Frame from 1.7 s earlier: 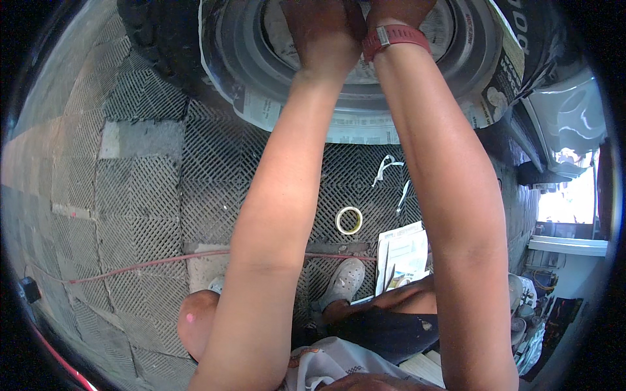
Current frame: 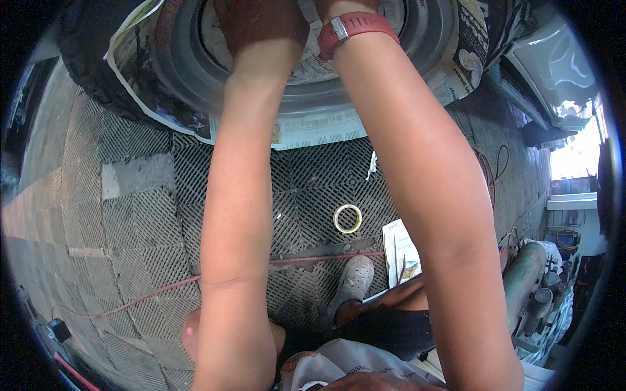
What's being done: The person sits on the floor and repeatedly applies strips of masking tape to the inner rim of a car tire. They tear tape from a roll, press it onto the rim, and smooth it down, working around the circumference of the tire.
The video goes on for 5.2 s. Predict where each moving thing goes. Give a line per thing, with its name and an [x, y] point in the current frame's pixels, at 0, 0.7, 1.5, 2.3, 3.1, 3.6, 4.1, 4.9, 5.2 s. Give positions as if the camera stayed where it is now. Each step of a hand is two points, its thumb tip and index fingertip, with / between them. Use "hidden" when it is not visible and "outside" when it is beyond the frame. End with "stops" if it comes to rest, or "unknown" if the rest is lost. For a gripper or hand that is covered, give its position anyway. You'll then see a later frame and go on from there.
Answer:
left hand: outside outside outside outside outside outside [245, 11]/outside outside outside
right hand: outside outside outside outside [348, 193]/[348, 184] [354, 229]/[345, 218] [357, 223]/[348, 217] [348, 226]/[340, 214] [351, 227]/[343, 215]

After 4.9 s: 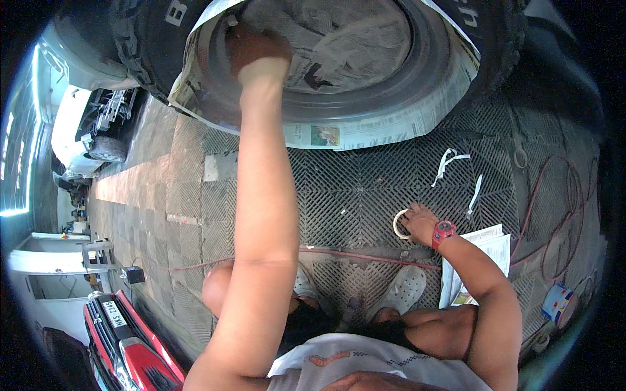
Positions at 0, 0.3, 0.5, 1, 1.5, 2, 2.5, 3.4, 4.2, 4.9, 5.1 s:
roll of masking tape: [405, 224] [403, 224] [406, 224] [406, 224] [376, 134] [368, 148] [382, 172] [391, 228] stops
strip of masking tape: hidden hidden hidden hidden hidden hidden [347, 134] [335, 94] hidden hidden hidden
left hand: [269, 33]/[250, 22] [298, 20]/[279, 2] [312, 14]/outside [277, 57]/[245, 33] [349, 111]/[351, 97] [357, 122]/[354, 119] [322, 106]/[318, 104] [316, 79]/[311, 72] outside outside outside
right hand: [412, 235]/[407, 222] [415, 238]/[410, 224] [415, 232]/[409, 224] [417, 229]/[413, 224] [382, 153]/[385, 145] [372, 158]/[373, 139] [373, 163]/[377, 171] [361, 133]/[373, 109] outside outside outside

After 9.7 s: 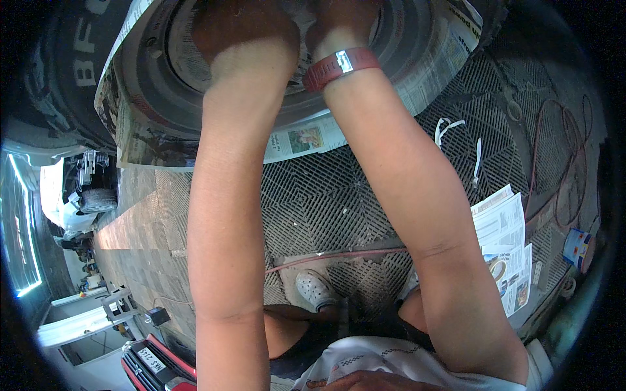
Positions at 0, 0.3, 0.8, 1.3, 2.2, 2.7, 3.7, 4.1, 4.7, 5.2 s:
left hand: outside [259, 5]/outside outside [287, 5]/outside [285, 1]/outside [279, 3]/outside outside [297, 2]/outside outside [277, 2]/outside

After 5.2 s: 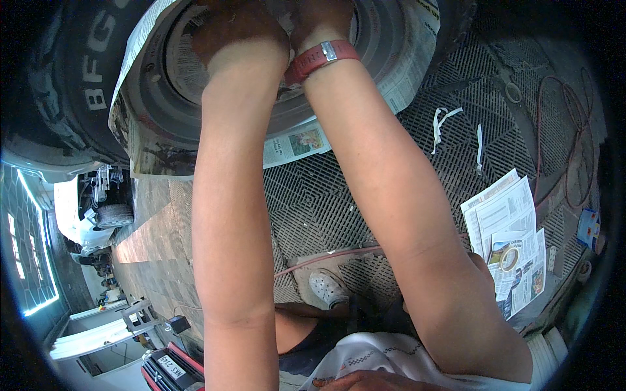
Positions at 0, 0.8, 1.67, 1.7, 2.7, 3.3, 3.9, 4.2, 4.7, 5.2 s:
left hand: [253, 23]/outside [320, 39]/[313, 4] [299, 20]/outside [296, 19]/outside [213, 42]/[200, 19] [192, 62]/[182, 40] [298, 10]/outside [282, 26]/outside [212, 56]/[178, 26] [225, 50]/[198, 15]
right hand: outside [318, 57]/[319, 61] [321, 71]/[321, 71] [321, 71]/[320, 72] [329, 62]/[330, 67] [332, 61]/[332, 66] [336, 88]/[337, 94] [340, 129]/[345, 131] [424, 202]/[419, 185] [432, 216]/[418, 198]

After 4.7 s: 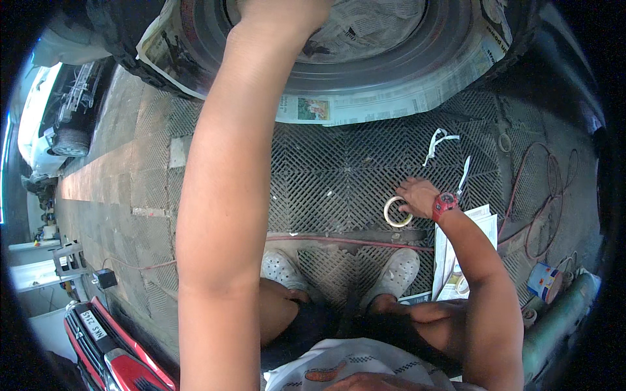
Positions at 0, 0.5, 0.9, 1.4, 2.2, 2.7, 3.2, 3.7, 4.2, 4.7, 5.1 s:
roll of masking tape: [398, 211] [395, 213] [394, 211] [402, 122] [388, 144] [427, 96] [363, 129] [375, 146] [409, 147] [406, 188] [427, 209]
strip of masking tape: hidden hidden hidden hidden hidden hidden hidden [313, 114] [331, 127] [299, 79] [379, 24]
left hand: outside outside outside [377, 27]/outside outside [380, 79]/[362, 48] [317, 103]/[313, 102] [281, 80]/[275, 83] [297, 85]/[291, 85] [275, 64]/[270, 58] [370, 18]/[362, 10]
right hand: [402, 208]/[401, 191] [406, 224]/[397, 204] [408, 216]/[402, 214] [396, 134]/[399, 129] [376, 151]/[379, 152] [405, 116]/[400, 112] [354, 159]/[351, 137] [342, 142]/[339, 136] [356, 173]/[356, 164] [393, 204]/[381, 190] [376, 40]/[393, 29]

